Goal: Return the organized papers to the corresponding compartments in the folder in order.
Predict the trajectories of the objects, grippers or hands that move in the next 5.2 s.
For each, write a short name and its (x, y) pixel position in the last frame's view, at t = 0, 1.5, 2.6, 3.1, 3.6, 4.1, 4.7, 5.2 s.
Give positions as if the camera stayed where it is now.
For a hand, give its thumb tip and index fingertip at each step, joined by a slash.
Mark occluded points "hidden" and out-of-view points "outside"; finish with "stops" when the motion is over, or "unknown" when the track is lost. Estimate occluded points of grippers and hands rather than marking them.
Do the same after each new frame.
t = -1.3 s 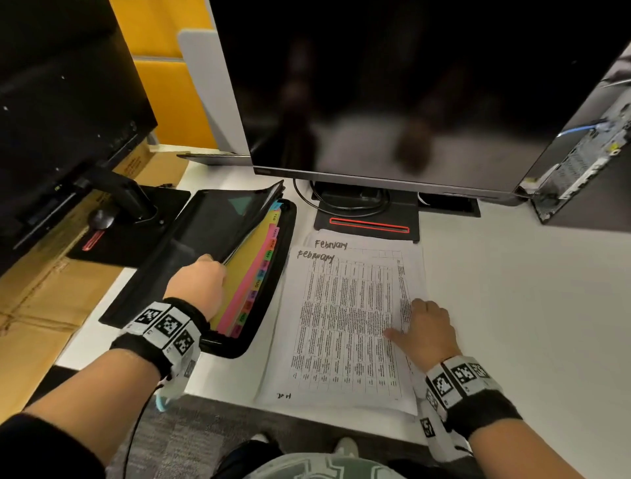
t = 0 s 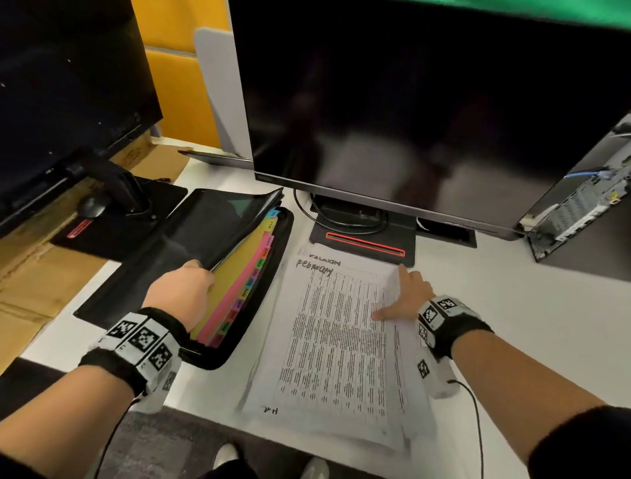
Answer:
black expanding folder with colored dividers: (219, 275) (220, 273) (196, 272) (193, 275) (200, 274) (202, 267) (199, 271) (193, 277)
printed sheets labeled February: (335, 346) (334, 356) (290, 286) (283, 288) (278, 276) (271, 278) (239, 275) (209, 282)
left hand: (194, 293)/(210, 290) (194, 290)/(215, 277) (164, 284)/(200, 262) (168, 287)/(203, 266) (171, 289)/(204, 273) (169, 291)/(199, 280) (171, 292)/(196, 280) (165, 296)/(194, 279)
right hand: (371, 317)/(401, 267) (379, 340)/(379, 324) (337, 287)/(329, 281) (331, 273)/(323, 270) (324, 259)/(314, 256) (320, 269)/(310, 269) (253, 262)/(256, 268) (213, 274)/(211, 284)

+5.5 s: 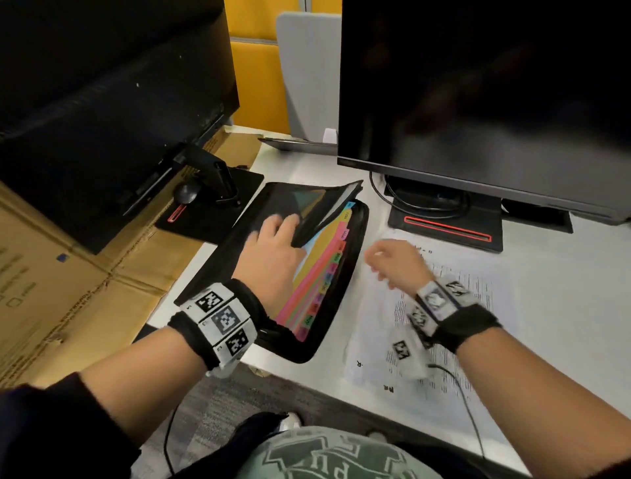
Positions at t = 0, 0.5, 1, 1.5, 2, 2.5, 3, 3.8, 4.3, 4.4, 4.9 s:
black expanding folder with colored dividers: (299, 265) (309, 266) (310, 268) (306, 263) (308, 261) (300, 259) (290, 251) (289, 253) stops
printed sheets labeled March: (434, 326) (434, 326) (497, 343) (507, 337) (534, 323) (444, 311) (392, 293) (360, 258) (341, 272) (336, 275) (341, 258)
left hand: (289, 263)/(303, 254) (300, 286)/(286, 259) (283, 279)/(312, 258) (288, 271)/(307, 246) (288, 270)/(308, 243) (286, 270)/(309, 242) (293, 268)/(308, 260) (278, 274)/(306, 268) (276, 274)/(298, 271) (269, 266)/(298, 262) (274, 262)/(300, 255)
right hand: (367, 255)/(364, 260) (462, 336)/(515, 322) (493, 327)/(520, 297) (503, 327)/(506, 318) (510, 319)/(513, 300) (451, 297)/(436, 281) (414, 267)/(399, 254) (386, 251)/(386, 235) (356, 254)/(358, 240) (351, 288)/(348, 269) (368, 258)/(361, 257)

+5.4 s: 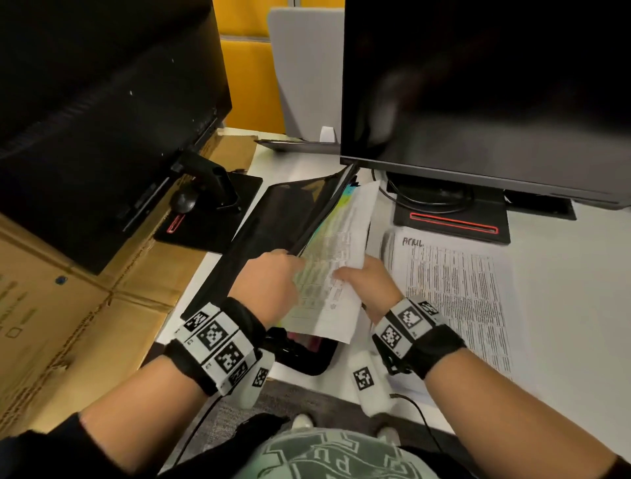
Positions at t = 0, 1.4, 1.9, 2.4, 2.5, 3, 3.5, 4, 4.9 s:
black expanding folder with colored dividers: (291, 262) (305, 270) (311, 274) (320, 271) (325, 271) (317, 269) (308, 264) (300, 264) (298, 278)
printed sheets labeled April: (454, 301) (454, 301) (454, 301) (454, 301) (454, 301) (454, 301) (454, 301) (454, 301) (452, 325)
left hand: (281, 274)/(305, 258) (300, 278)/(298, 275) (305, 286)/(313, 277) (348, 300)/(342, 289) (362, 301)/(354, 297) (327, 277)/(347, 278) (320, 277)/(342, 271) (332, 286)/(335, 279) (314, 296)/(321, 295)
right hand: (335, 275)/(330, 260) (330, 301)/(318, 274) (445, 305)/(450, 293) (485, 329)/(508, 306) (486, 329)/(508, 306) (485, 330)/(517, 305) (489, 330)/(519, 315) (488, 332)/(521, 326) (491, 346)/(517, 337)

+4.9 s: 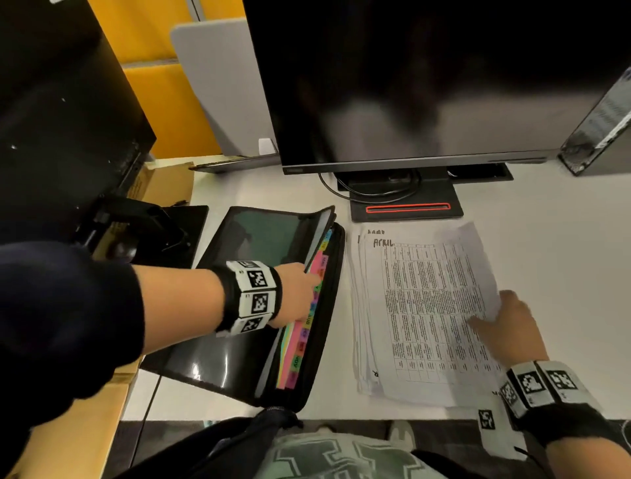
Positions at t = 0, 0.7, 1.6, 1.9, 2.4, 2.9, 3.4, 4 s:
black expanding folder with colored dividers: (268, 304) (266, 287) (262, 297) (253, 308) (263, 308) stops
printed sheets labeled April: (432, 311) (431, 305) (431, 305) (431, 305) (438, 313) (431, 318) (421, 319) (431, 315)
left hand: (289, 319)/(296, 315) (252, 290)/(275, 289) (237, 298)/(283, 302) (231, 303)/(256, 310) (267, 305)/(287, 308) (269, 315)/(279, 317) (273, 308)/(283, 311) (266, 306)/(273, 312)
right hand: (472, 321)/(493, 305) (313, 320)/(306, 292) (321, 331)/(297, 299) (367, 303)/(353, 292) (455, 317)/(502, 294) (492, 319)/(493, 295) (450, 311)/(480, 282) (468, 297)/(480, 295)

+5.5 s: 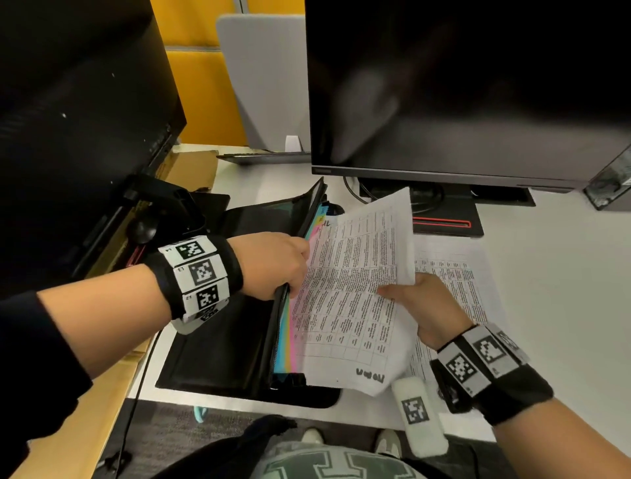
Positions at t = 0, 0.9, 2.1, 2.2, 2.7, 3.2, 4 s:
black expanding folder with colored dividers: (266, 301) (275, 307) (291, 288) (290, 278) (285, 263) (284, 280) (265, 282)
printed sheets labeled April: (355, 291) (304, 314) (315, 275) (315, 275) hidden hidden hidden
left hand: (284, 290)/(299, 299) (271, 294)/(292, 305) (271, 254)/(294, 275) (246, 238)/(277, 267) (313, 284)/(248, 259) (259, 282)/(284, 242) (236, 274)/(257, 265)
right hand: (376, 292)/(379, 288) (298, 291)/(302, 292) (347, 330)/(336, 305) (353, 318)/(339, 294) (339, 269)/(318, 253) (344, 290)/(336, 271) (450, 328)/(497, 304)

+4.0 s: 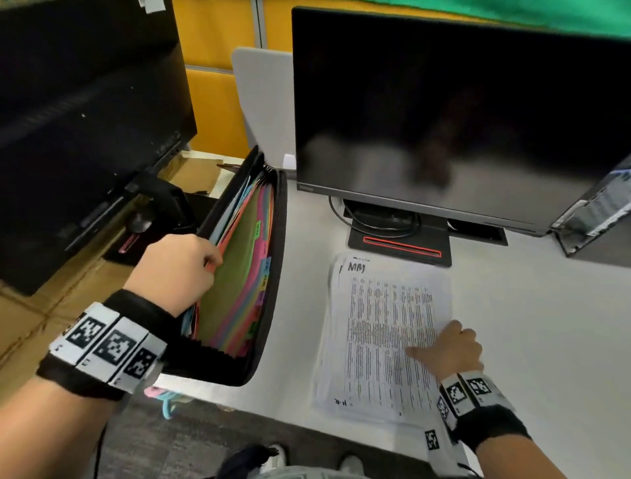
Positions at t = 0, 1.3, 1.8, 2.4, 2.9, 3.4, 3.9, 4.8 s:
black expanding folder with colored dividers: (227, 275) (233, 266) (235, 267) (234, 267) (241, 272) (237, 274) (231, 285) (236, 292)
printed sheets labeled May: (389, 336) (400, 343) (400, 342) (420, 351) (427, 365) (407, 368) (403, 361) (326, 250)
left hand: (200, 263)/(222, 259) (217, 257)/(228, 253) (215, 259)/(230, 256) (208, 262)/(225, 254) (216, 267)/(234, 262) (216, 265)/(232, 261) (207, 272)/(229, 265) (218, 271)/(246, 256)
right hand: (404, 348)/(452, 331) (418, 354)/(453, 334) (417, 360)/(459, 333) (453, 341)/(459, 327) (449, 348)/(450, 344) (434, 357)/(456, 329) (453, 340)/(457, 343) (384, 227)/(381, 209)

